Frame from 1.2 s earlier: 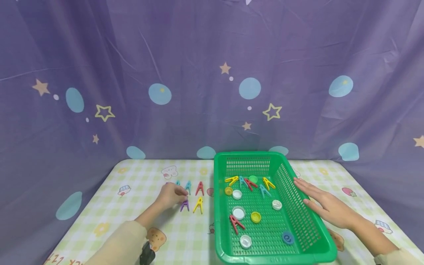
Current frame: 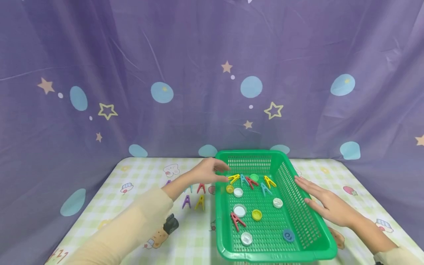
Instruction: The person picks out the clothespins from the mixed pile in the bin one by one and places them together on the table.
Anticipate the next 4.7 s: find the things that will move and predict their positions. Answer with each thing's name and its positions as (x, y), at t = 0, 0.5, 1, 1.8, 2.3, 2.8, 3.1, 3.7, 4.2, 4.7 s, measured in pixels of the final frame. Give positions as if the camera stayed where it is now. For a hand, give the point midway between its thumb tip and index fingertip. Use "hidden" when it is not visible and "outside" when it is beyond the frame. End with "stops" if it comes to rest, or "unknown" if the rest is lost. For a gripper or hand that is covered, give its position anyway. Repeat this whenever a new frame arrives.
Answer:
red clothespin: (237, 220) (237, 220) (237, 222) (260, 208) (259, 205) (261, 208) (262, 209) (266, 207) (259, 195) (251, 191)
left hand: (225, 175) (234, 204) (232, 220) (247, 209) (250, 201) unknown

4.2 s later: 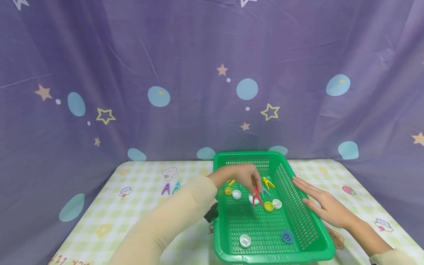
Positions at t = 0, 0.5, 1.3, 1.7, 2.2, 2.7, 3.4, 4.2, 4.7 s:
red clothespin: (257, 197) (248, 193) (198, 186) (182, 192) (174, 202) stops
left hand: (253, 195) (246, 188) (195, 178) (180, 184) (174, 193) (170, 196) (170, 195) (169, 194) (183, 170)

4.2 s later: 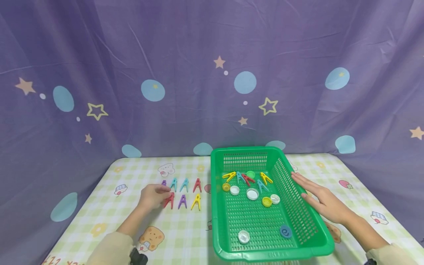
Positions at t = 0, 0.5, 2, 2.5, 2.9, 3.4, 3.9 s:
left hand: (165, 192) (180, 167) (229, 173) (228, 176) unknown

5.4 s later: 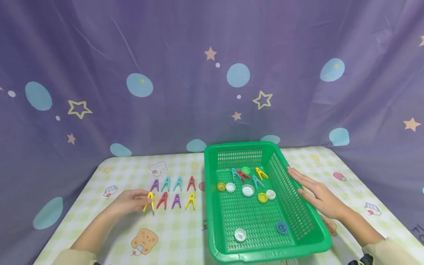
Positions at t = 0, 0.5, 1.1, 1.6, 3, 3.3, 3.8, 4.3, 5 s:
left hand: (146, 198) (146, 197) (145, 196) (145, 196) (211, 146) (229, 149) (230, 160) (230, 169) (228, 172)

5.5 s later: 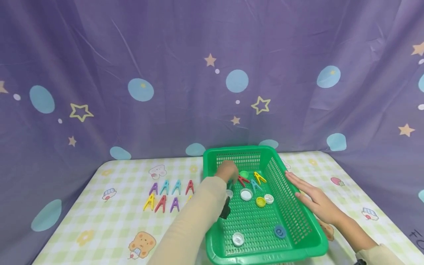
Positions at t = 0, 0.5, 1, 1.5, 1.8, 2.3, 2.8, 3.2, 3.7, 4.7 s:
light blue clothespin: (235, 179) (236, 177) (237, 175) (219, 183) (205, 190) (192, 202) (185, 221) stops
left hand: (226, 178) (236, 176) (233, 174) (215, 182) (202, 188) (188, 201) (182, 217) stops

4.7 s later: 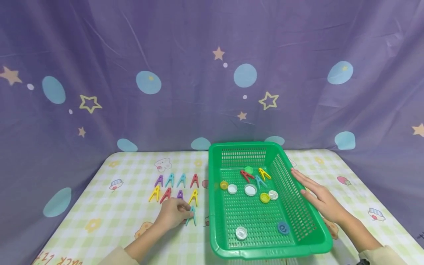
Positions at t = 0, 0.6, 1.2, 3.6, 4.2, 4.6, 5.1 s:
red clothespin: (246, 175) (246, 175) (246, 175) hidden (254, 170) (250, 168) (222, 168)
left hand: (188, 212) (192, 183) (236, 150) unknown

